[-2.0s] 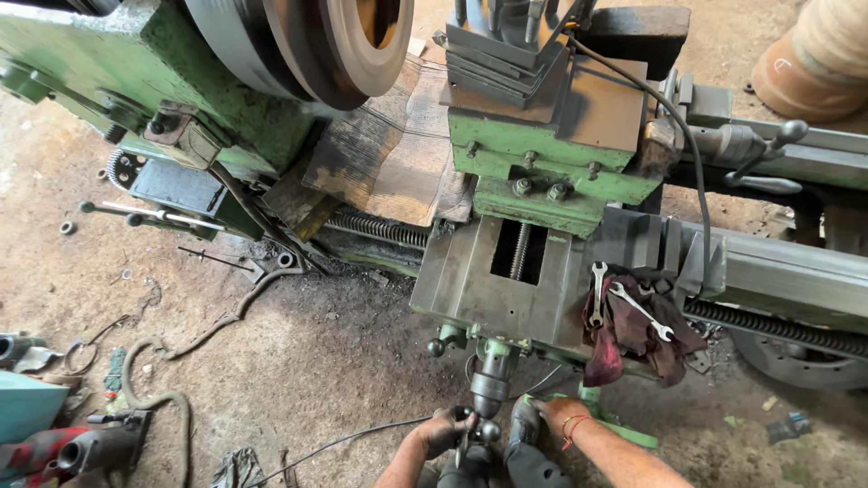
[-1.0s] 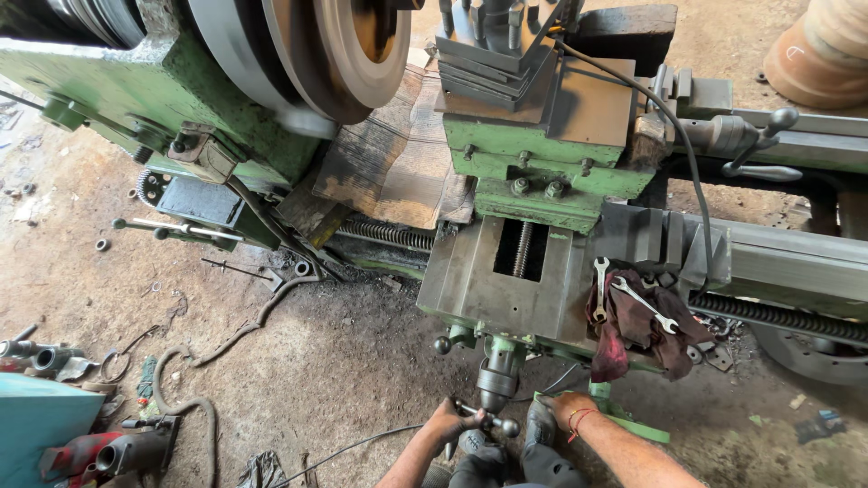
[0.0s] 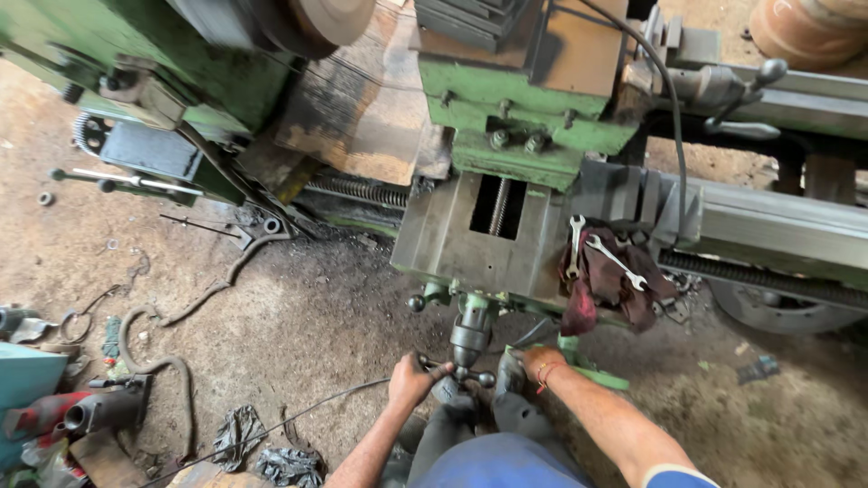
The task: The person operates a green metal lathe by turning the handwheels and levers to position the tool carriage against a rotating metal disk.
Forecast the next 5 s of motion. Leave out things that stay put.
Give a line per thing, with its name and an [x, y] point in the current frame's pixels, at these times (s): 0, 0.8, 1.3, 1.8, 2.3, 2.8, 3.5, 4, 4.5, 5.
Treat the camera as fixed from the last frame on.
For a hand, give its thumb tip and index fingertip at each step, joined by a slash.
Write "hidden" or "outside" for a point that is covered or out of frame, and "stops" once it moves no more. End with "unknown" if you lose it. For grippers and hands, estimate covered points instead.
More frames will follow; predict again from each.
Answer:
green carriage handwheel: [572, 369] [571, 370] [570, 368] [572, 369] [566, 367] [567, 363] [566, 368] [561, 364] [557, 359] [555, 360]
left hand: [453, 370]/[424, 368] [447, 366]/[427, 371] [436, 354]/[444, 369] [453, 365]/[450, 374] [462, 366]/[453, 375] [462, 365]/[465, 379] [468, 366]/[473, 378] [473, 366]/[478, 383] [478, 365]/[479, 384] [493, 368]/[477, 386]
right hand: [528, 365]/[508, 352] [514, 363]/[502, 349] [518, 360]/[503, 348] [518, 363]/[509, 353] [514, 361]/[504, 351] [515, 362]/[504, 349] [512, 360]/[498, 348] stops

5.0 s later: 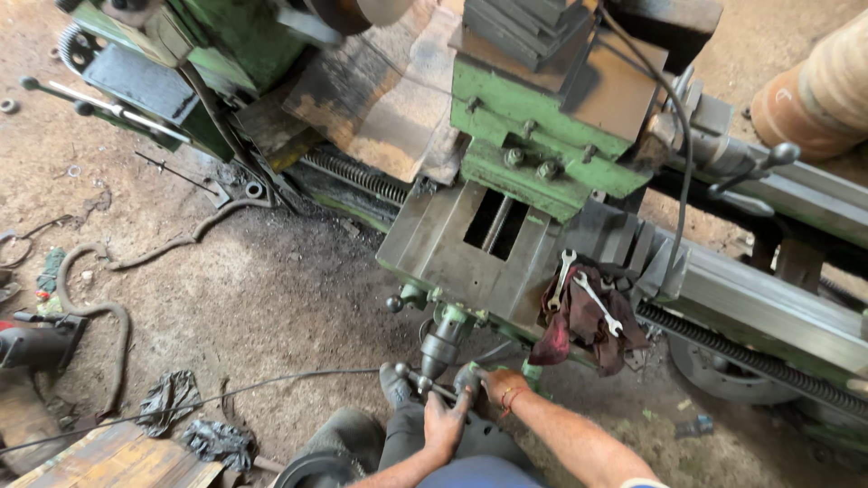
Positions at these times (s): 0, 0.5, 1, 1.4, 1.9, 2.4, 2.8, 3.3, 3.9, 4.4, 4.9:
left hand: [468, 392]/[447, 407] [470, 392]/[451, 404] [472, 397]/[458, 402] [467, 399]/[457, 392] [464, 386]/[455, 396] [463, 387]/[449, 398] [461, 387]/[445, 397] [460, 387]/[441, 395] [450, 387]/[439, 387] [446, 387]/[436, 379] [420, 380]/[436, 388]

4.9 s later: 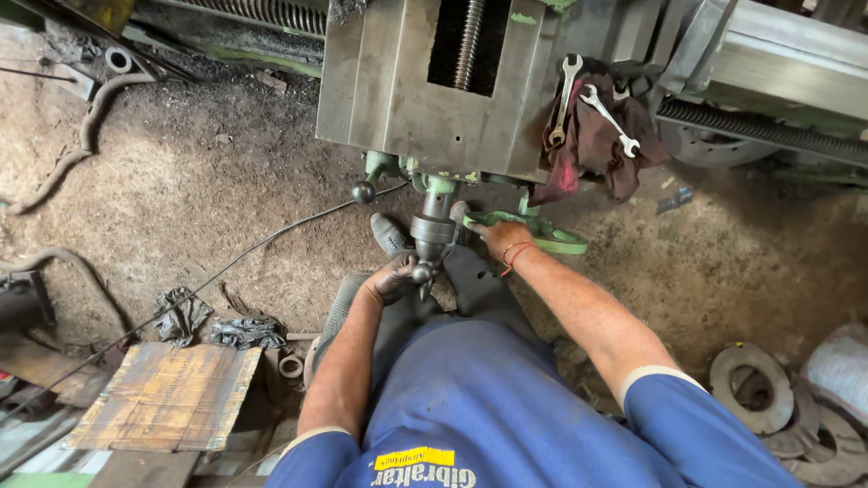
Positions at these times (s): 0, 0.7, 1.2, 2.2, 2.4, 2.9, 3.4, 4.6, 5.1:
left hand: [414, 261]/[432, 260] [423, 263]/[421, 247] [416, 263]/[406, 249] [422, 268]/[399, 253] [423, 269]/[400, 254] [420, 269]/[401, 266] [419, 272]/[388, 272] [393, 258]/[399, 279] [406, 267]/[406, 282]
right hand: [491, 237]/[472, 228] [489, 238]/[479, 230] [483, 241]/[483, 243] [477, 247]/[472, 239] stops

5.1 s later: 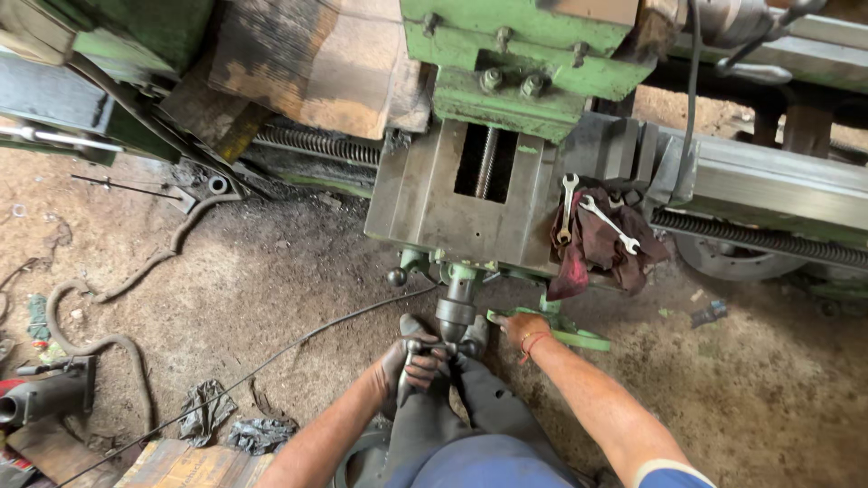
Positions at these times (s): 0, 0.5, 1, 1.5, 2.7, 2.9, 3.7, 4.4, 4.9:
left hand: [432, 338]/[430, 352] [439, 338]/[435, 352] [443, 338]/[442, 349] [448, 339]/[446, 349] [453, 336]/[459, 350] [452, 333]/[456, 347] [483, 342]/[463, 349] [487, 342]/[471, 335] [485, 340]/[469, 332]

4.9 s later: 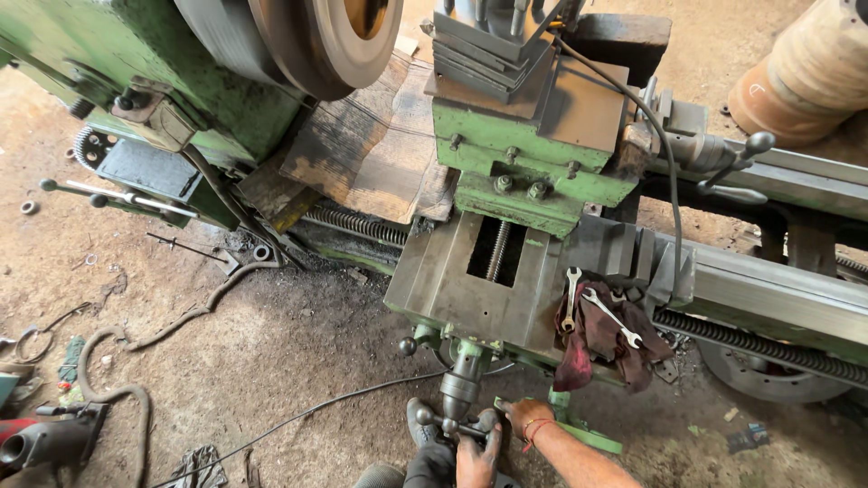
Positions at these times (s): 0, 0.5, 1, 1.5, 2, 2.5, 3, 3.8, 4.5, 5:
left hand: [498, 427]/[482, 417] [500, 430]/[483, 424] [495, 430]/[480, 451] [488, 433]/[477, 434] [481, 430]/[472, 429] [446, 422]/[467, 440] [449, 422]/[465, 421] [454, 424]/[449, 417] [460, 426]/[437, 409] [463, 426]/[429, 412]
right hand: [506, 417]/[496, 405] [510, 418]/[501, 409] [508, 418]/[501, 408] [510, 419]/[503, 410] [510, 420]/[503, 409] [512, 425]/[506, 419] [513, 424]/[505, 414] [515, 425]/[506, 415] [516, 425]/[510, 417] [517, 424]/[506, 409]

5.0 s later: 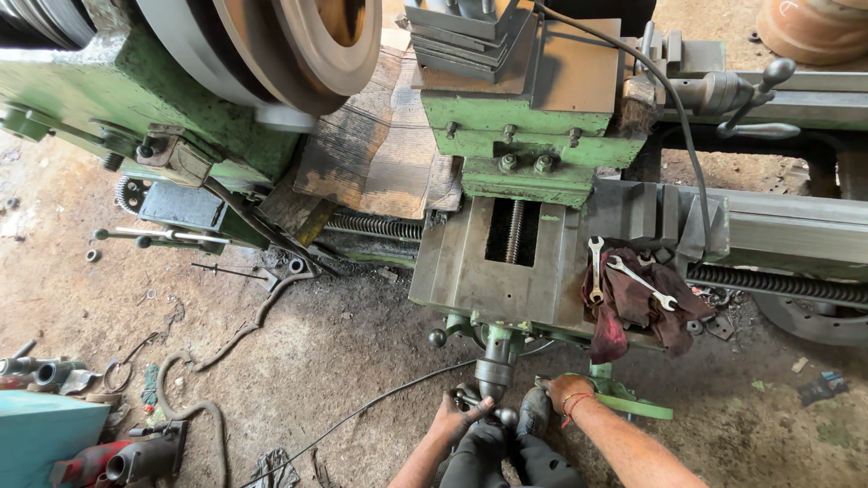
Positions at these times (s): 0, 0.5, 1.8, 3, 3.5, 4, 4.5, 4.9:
left hand: [489, 402]/[457, 392] [478, 401]/[471, 404] [478, 405]/[453, 406] [469, 401]/[473, 414] [476, 404]/[475, 414] [486, 406]/[483, 416] [490, 406]/[487, 416] [493, 408]/[483, 419]

